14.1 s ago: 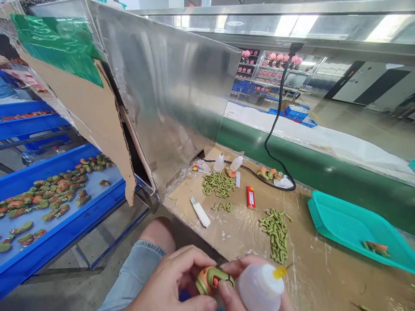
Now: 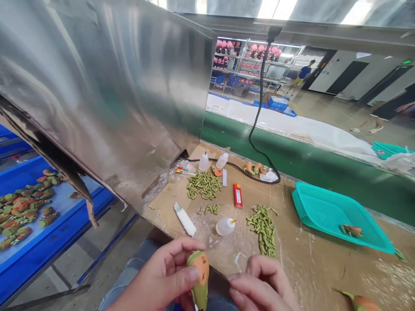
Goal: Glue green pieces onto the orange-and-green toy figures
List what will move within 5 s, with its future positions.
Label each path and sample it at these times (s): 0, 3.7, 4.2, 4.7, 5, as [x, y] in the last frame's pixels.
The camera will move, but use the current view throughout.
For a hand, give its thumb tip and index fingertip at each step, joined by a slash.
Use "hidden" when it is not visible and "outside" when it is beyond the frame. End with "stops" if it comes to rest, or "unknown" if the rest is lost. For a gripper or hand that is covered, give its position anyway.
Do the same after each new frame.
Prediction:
orange-and-green toy figure: [199, 276] [175, 269] [173, 265] [175, 256] [167, 247]
glue bottle with yellow nozzle: [225, 226] hidden hidden hidden [244, 214]
small curved green piece: hidden [192, 264] [190, 259] [189, 248] [180, 239]
left hand: [206, 266]/[206, 249] [176, 265]/[180, 247] [175, 262]/[178, 243] [178, 242]/[180, 234] [170, 233]/[172, 228]

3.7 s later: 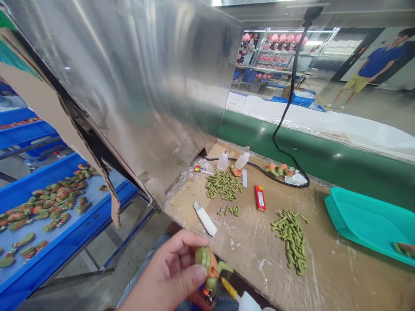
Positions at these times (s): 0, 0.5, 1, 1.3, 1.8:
orange-and-green toy figure: [207, 270] [205, 264] [203, 255] [194, 245] [187, 237]
small curved green piece: [224, 267] [222, 261] [217, 249] [207, 239] [200, 231]
left hand: [209, 266]/[209, 247] [207, 263]/[206, 243] [207, 241]/[205, 233] [197, 231]/[197, 226] [188, 223]/[189, 219]

